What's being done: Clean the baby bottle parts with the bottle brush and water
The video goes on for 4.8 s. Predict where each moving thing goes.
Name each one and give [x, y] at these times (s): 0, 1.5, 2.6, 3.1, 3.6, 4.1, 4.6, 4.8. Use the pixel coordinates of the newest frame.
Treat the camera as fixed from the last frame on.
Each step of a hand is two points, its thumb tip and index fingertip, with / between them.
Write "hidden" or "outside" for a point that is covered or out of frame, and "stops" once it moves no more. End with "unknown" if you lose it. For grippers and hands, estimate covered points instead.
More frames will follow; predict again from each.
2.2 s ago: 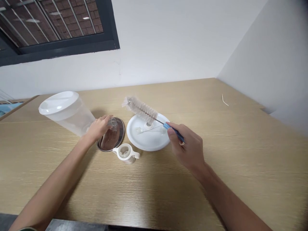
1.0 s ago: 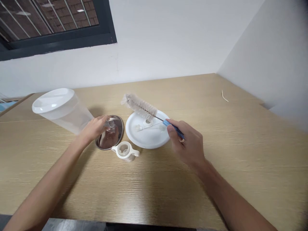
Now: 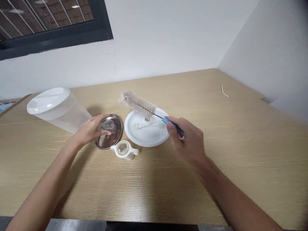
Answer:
large bottle brush with blue handle: [153, 113] [152, 114] [170, 99] [178, 94] [174, 94] [145, 121] [144, 122] [139, 129]
small clear baby bottle: [108, 125] [104, 141] stops
clear silicone nipple: [137, 126] [137, 126] [137, 126] [135, 121] [132, 117] [109, 123] [107, 126] [106, 128]
left hand: [112, 130]/[110, 116] [106, 148]/[108, 135] [125, 125]/[125, 121] [142, 128]/[132, 124] [134, 121]/[131, 117] [112, 126]/[107, 128] [107, 129]/[105, 131] [106, 129]/[104, 131]
right hand: [169, 124]/[164, 120] [168, 125]/[163, 120] [185, 114]/[179, 110] [194, 110]/[186, 107] [188, 111]/[182, 108] [161, 132]/[156, 122] [158, 133]/[151, 126] [155, 137]/[148, 131]

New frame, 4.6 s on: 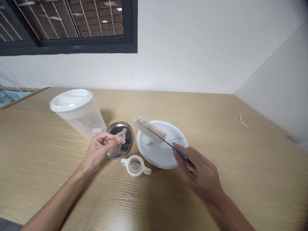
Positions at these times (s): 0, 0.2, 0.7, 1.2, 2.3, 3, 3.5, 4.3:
large bottle brush with blue handle: [163, 140] [156, 146] [158, 144] [161, 145] [159, 146] [156, 148] [164, 142] [166, 143]
left hand: [122, 139]/[118, 140] [121, 139]/[118, 140] [122, 140]/[117, 140] [122, 140]/[116, 137] [122, 142]/[117, 137] [122, 141]/[117, 143] [120, 141]/[117, 140] [122, 143]/[117, 130]

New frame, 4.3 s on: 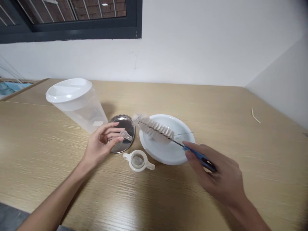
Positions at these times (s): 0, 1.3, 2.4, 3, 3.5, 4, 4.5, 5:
large bottle brush with blue handle: [171, 139] [173, 140] [165, 145] [163, 146] [163, 151] [180, 147] [163, 151] [167, 146]
clear silicone nipple: [126, 135] [121, 134] [119, 134] [122, 133] [120, 135] stops
left hand: [125, 138]/[119, 125] [124, 140]/[122, 126] [122, 142]/[118, 129] [124, 140]/[118, 129] [122, 140]/[118, 134] [120, 139]/[116, 133] stops
right hand: [188, 153]/[184, 145] [190, 151]/[186, 145] [184, 157]/[178, 149] [181, 157]/[175, 151] [185, 161]/[176, 154] [201, 157]/[192, 150] [183, 160]/[176, 155] [186, 157]/[180, 150]

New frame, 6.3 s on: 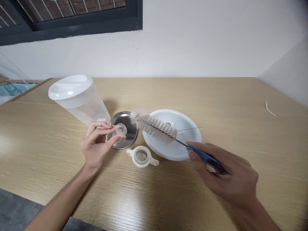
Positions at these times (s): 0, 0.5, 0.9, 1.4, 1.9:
large bottle brush with blue handle: [174, 139] [166, 146] [164, 148] [180, 133] [180, 132]
left hand: [123, 135]/[116, 131] [125, 135]/[119, 132] [124, 136]/[119, 132] [124, 136]/[118, 132] [123, 132]/[117, 121]
right hand: [192, 150]/[189, 145] [185, 158]/[179, 152] [184, 161]/[176, 153] [195, 149]/[192, 140] [194, 148]/[191, 140]

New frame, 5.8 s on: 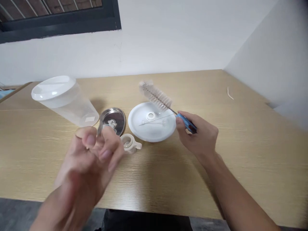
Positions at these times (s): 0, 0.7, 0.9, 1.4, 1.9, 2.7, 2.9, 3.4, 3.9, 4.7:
large bottle brush with blue handle: [168, 108] [193, 95] [194, 95] [195, 94] [187, 98] [159, 113] [150, 123] [154, 119] stops
white screw collar ring: [151, 117] [157, 109] [152, 109] [151, 115] [142, 102] [119, 114] [117, 118] [112, 120] [111, 120] [114, 120]
right hand: [179, 119]/[178, 114] [200, 107]/[198, 104] [202, 107]/[198, 104] [202, 107]/[198, 105] [195, 109]/[193, 106] [169, 124]/[166, 121] [165, 128]/[163, 124] [165, 128]/[162, 125] [167, 126]/[166, 123] [165, 127]/[162, 124]

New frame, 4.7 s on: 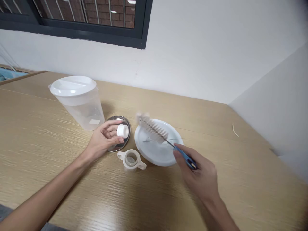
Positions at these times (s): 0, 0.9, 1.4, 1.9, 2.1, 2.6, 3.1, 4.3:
large bottle brush with blue handle: [165, 139] [161, 145] [181, 134] [177, 136] [177, 135] [166, 143] [158, 145] [168, 137]
white screw collar ring: [123, 131] [124, 135] [122, 137] [123, 138] [123, 132] [124, 130] [121, 128] [126, 132]
left hand: [126, 139]/[123, 123] [127, 143]/[121, 126] [123, 136]/[123, 129] [121, 141]/[126, 134] [123, 138]/[126, 127] [124, 136]/[118, 119] [123, 137]/[122, 120] [127, 139]/[123, 130]
right hand: [175, 154]/[173, 149] [175, 156]/[172, 151] [189, 147]/[188, 143] [187, 148]/[186, 144] [187, 150]/[184, 146] [178, 153]/[176, 148] [174, 157]/[170, 151] [177, 151]/[176, 147]

